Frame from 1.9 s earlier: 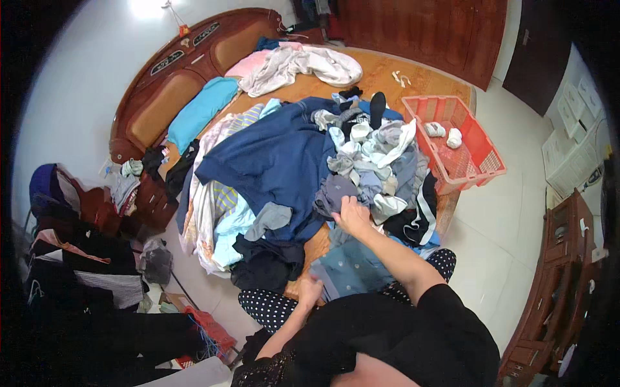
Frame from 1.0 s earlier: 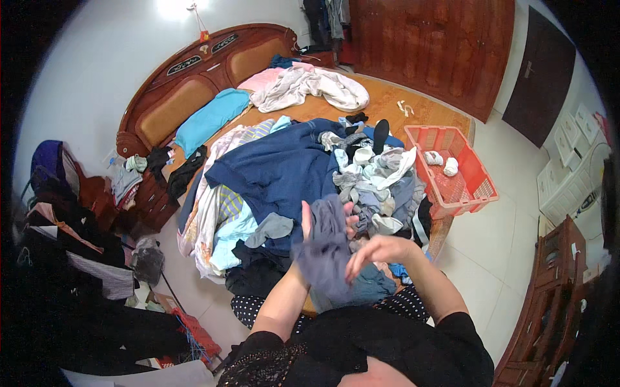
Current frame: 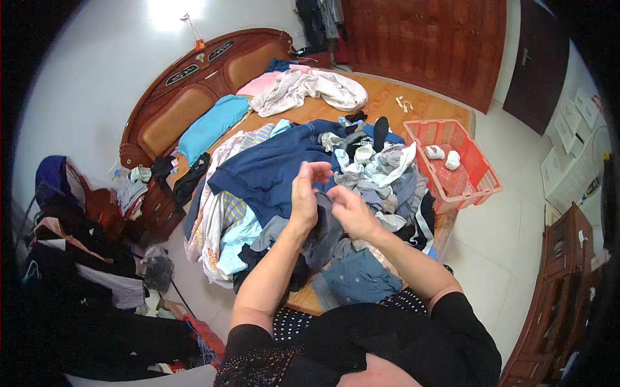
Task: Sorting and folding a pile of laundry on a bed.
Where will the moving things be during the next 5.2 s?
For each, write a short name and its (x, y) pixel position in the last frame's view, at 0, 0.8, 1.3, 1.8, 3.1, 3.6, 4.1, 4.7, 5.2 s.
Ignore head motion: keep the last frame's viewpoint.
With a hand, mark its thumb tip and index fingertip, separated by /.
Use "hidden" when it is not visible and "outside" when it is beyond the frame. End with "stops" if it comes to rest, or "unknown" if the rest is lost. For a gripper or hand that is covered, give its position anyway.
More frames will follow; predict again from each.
purple-grey boxer briefs: (323, 232) (335, 223) (343, 214) (348, 183) (321, 186) (331, 186) (328, 201) (320, 180) (339, 202)
left hand: (305, 164)/(331, 168) (332, 183)/(334, 179) (324, 183)/(327, 174) (282, 202)/(282, 198) (277, 146)/(282, 143) (276, 144)/(282, 141) (267, 161)/(273, 158) (262, 161)/(274, 153) (271, 178)/(274, 177)
right hand: (335, 206)/(330, 198) (346, 205)/(340, 163) (360, 182)/(344, 168) (408, 141)/(402, 132) (396, 154)/(386, 153) (405, 169)/(394, 166) (390, 175)/(397, 177) (412, 139)/(408, 136) (417, 160)/(409, 162)

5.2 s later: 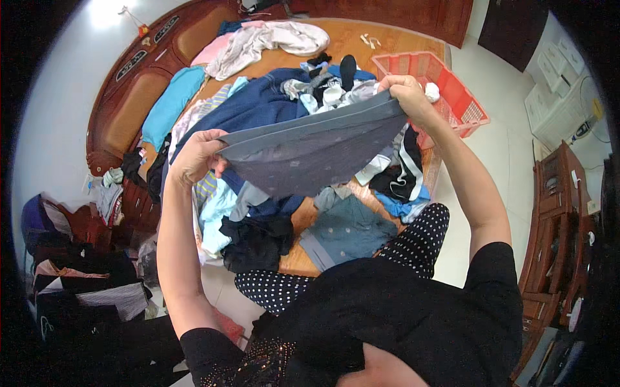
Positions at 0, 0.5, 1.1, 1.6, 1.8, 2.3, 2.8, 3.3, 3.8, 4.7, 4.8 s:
purple-grey boxer briefs: (310, 153) (312, 173) (314, 182) (310, 168) (310, 182) (321, 195) (393, 181) (405, 181) (378, 175) (336, 235) (335, 235)
left hand: (229, 143)/(232, 141) (246, 170)/(248, 166) (254, 157)/(261, 160) (309, 158)/(308, 151) (304, 156)/(308, 152) (291, 169)/(292, 163) (325, 252)/(317, 257) (312, 236)/(312, 231) (310, 238)/(316, 237) (314, 238)/(308, 239) (315, 234)/(310, 234)
right hand: (392, 93)/(383, 96) (385, 149)/(379, 133) (361, 146)/(360, 153) (328, 147)/(322, 153) (344, 159)/(343, 129) (348, 171)/(334, 164) (421, 159)/(407, 157) (435, 161)/(419, 157) (378, 190)/(375, 176) (339, 257)/(332, 246) (342, 254)/(332, 240)

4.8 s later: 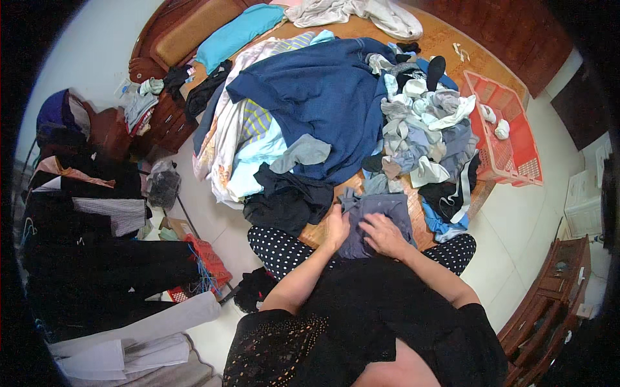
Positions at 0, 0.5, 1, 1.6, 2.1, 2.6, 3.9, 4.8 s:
purple-grey boxer briefs: (372, 223) (369, 225) (399, 218) stops
dark navy underwear: (294, 193) (294, 193) (295, 190) (358, 212) (353, 224) (335, 192) (357, 209) (349, 198)
left hand: (348, 212)/(343, 210) (335, 218)/(327, 214) (327, 211)/(319, 210) (356, 213)/(363, 213) (351, 216)/(357, 208) (308, 151)/(319, 148) (335, 192)/(341, 168) (328, 189)/(331, 192)
right hand: (370, 243)/(366, 225) (405, 261)/(412, 241) (385, 243)/(385, 230) (379, 237)/(374, 228) (375, 209)/(361, 207) (370, 219)/(359, 210) (396, 194)/(372, 179) (374, 199)/(362, 185)

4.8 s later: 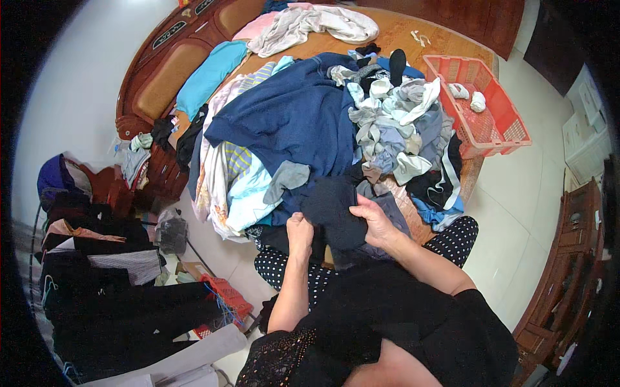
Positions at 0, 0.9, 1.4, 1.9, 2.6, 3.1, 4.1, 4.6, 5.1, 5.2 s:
dark navy underwear: (335, 213) (324, 247) (333, 214) (335, 217) (335, 210) (333, 208) (355, 124) (359, 183) (352, 172) (341, 175)
left hand: (314, 209)/(319, 210) (341, 214)/(339, 223) (339, 214)/(325, 210) (332, 222)/(324, 220) (332, 232)/(332, 225) (340, 233)/(342, 232) (367, 160)/(349, 134) (323, 147)/(334, 156) (324, 155)/(341, 145) (323, 157)/(340, 145)
right hand: (354, 209)/(341, 198) (345, 218)/(339, 208) (347, 212)/(341, 205) (336, 232)/(331, 212) (354, 208)/(347, 227) (350, 219)/(349, 231) (380, 142)/(381, 165) (394, 173)/(380, 163) (397, 159)/(390, 154) (394, 160)/(390, 156)

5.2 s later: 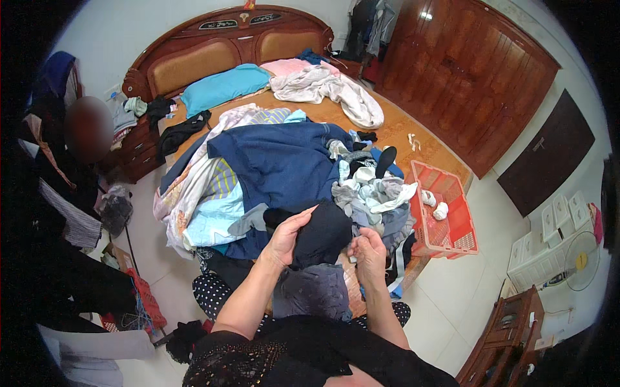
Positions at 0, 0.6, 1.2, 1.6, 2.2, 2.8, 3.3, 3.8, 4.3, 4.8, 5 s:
dark navy underwear: (320, 234) (316, 245) (305, 258) (299, 266) (290, 267) (284, 268) (288, 273) (293, 277) (292, 280) (309, 257) (318, 241)
left hand: (312, 214)/(328, 209) (316, 228)/(320, 210) (317, 239)/(316, 210) (312, 243)/(312, 212) (297, 240)/(294, 211) (279, 242)/(275, 216) (279, 246)/(276, 220) (288, 253)/(287, 228) (282, 256)/(284, 233) (299, 242)/(302, 226) (329, 273)/(328, 256)
right hand: (364, 237)/(361, 233) (354, 240)/(353, 235) (341, 250)/(339, 255) (321, 259)/(315, 267) (307, 270)/(310, 274) (312, 273)/(301, 268) (315, 283)/(300, 274) (308, 273)/(296, 271) (309, 273)/(296, 272) (321, 260)/(312, 248) (319, 266)/(317, 253)

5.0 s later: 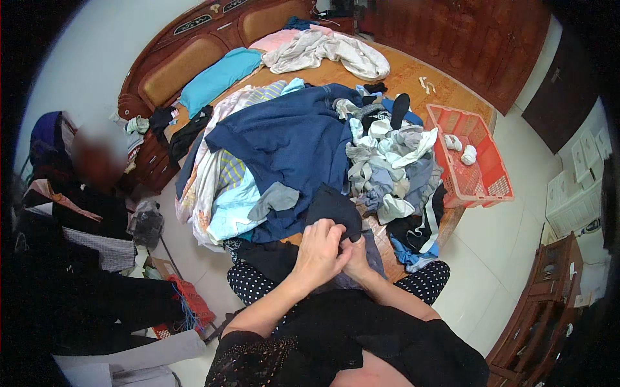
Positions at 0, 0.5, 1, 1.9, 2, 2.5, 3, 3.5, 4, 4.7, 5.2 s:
dark navy underwear: (334, 213) (335, 213) (334, 221) (330, 236) (328, 237) (333, 244) (334, 239) (333, 236) (333, 247) (339, 265) (313, 245)
left hand: (349, 246)/(344, 229) (338, 248)/(338, 241) (348, 267)/(350, 263) (358, 280)/(358, 277) (359, 282)/(359, 279) (365, 294)/(365, 292) (368, 295)/(367, 292) (359, 290)/(358, 289) (325, 241)/(328, 235) (317, 272)/(320, 267) (280, 248)/(293, 250)
right hand: (341, 238)/(338, 224) (345, 235)/(340, 228) (348, 241)/(343, 232) (359, 244)/(346, 233) (361, 251)/(348, 239) (347, 248)/(336, 235) (357, 262)/(348, 247) (343, 254)/(337, 237) (343, 250)/(337, 236) (357, 197)/(333, 209) (362, 226)/(365, 231)

